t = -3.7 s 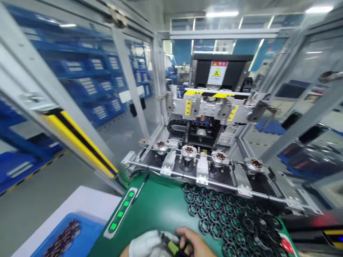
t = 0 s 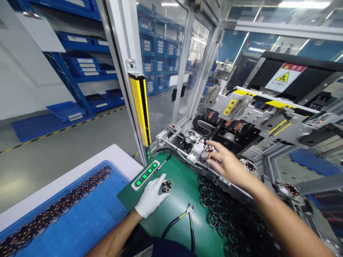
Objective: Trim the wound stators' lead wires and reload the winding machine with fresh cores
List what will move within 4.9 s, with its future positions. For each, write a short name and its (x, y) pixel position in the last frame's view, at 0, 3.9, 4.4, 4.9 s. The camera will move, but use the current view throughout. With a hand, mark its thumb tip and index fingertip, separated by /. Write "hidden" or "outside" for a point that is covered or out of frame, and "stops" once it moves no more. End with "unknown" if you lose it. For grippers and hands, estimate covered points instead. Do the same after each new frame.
copper-wound stator: (210, 148) (177, 191) stops
copper-wound stator: (249, 166) (156, 193) (160, 191) (163, 191)
copper-wound stator: (290, 190) hidden hidden (257, 188)
left hand: (165, 193)/(165, 176) (155, 198)/(156, 199) (160, 195)/(161, 195) (165, 199)/(164, 198)

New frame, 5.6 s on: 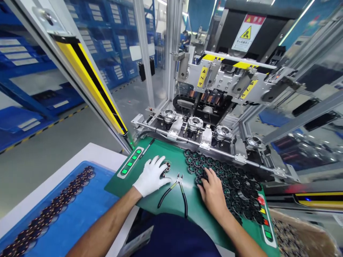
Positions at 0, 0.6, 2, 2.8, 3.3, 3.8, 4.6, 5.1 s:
copper-wound stator: (186, 164) (157, 178) stops
black unwound stator core: (201, 181) (187, 170) (167, 113) stops
black unwound stator core: hidden hidden hidden (227, 212) (219, 207) (201, 117) (194, 119) (193, 119)
left hand: (169, 179)/(167, 168) (150, 179)/(144, 168) (147, 181)/(144, 171) (150, 178)/(144, 167) (151, 178)/(145, 167) (148, 180)/(143, 170) stops
right hand: (200, 183)/(199, 182) (190, 171)/(185, 171) (165, 116)/(165, 111) (232, 216)/(232, 210) (221, 216)/(220, 216) (200, 118)/(201, 118) (193, 122)/(193, 119) (192, 123)/(193, 118)

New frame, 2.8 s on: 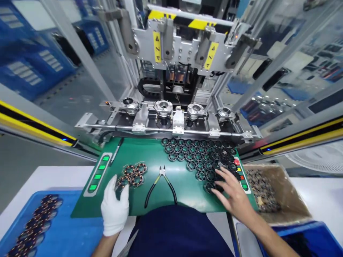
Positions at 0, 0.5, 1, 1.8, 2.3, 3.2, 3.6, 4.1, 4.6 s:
black unwound stator core: (210, 187) (202, 187) (165, 100) (160, 104) (159, 104) (163, 105) stops
black unwound stator core: hidden hidden hidden hidden hidden hidden (201, 176) (197, 103) (196, 106)
right hand: (215, 189)/(214, 183) (205, 194)/(204, 194) (164, 101)/(166, 101) (160, 108)/(160, 104) (160, 109)/(159, 104) (184, 134)/(177, 120) (204, 182)/(198, 180) (201, 106)/(199, 106) (194, 109)/(194, 108)

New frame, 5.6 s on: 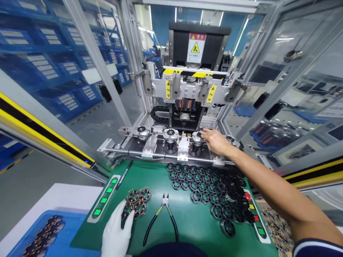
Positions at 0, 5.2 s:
copper-wound stator: (128, 208) (123, 233)
left hand: (131, 213)/(125, 202) outside

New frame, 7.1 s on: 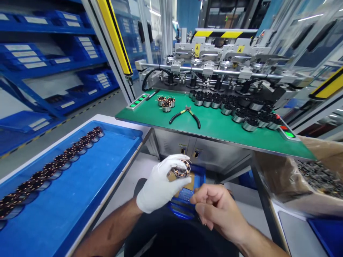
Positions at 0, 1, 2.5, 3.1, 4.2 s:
copper-wound stator: (182, 168) (186, 187) (184, 196) (183, 197) (187, 201)
left hand: (187, 178)/(183, 171) (188, 192)/(186, 166) (187, 204)/(192, 195) (189, 203)/(195, 194) (192, 210)/(196, 194)
right hand: (192, 206)/(192, 207) (195, 189)/(199, 191) (199, 191)/(201, 201) (206, 206)/(200, 210) (203, 209)/(200, 212)

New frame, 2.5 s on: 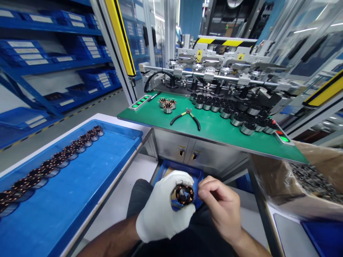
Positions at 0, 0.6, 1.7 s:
left hand: (187, 202)/(192, 193) (189, 201)/(195, 191) (192, 207)/(196, 191)
right hand: (199, 190)/(200, 199) (205, 204)/(200, 207) (203, 206)/(200, 208)

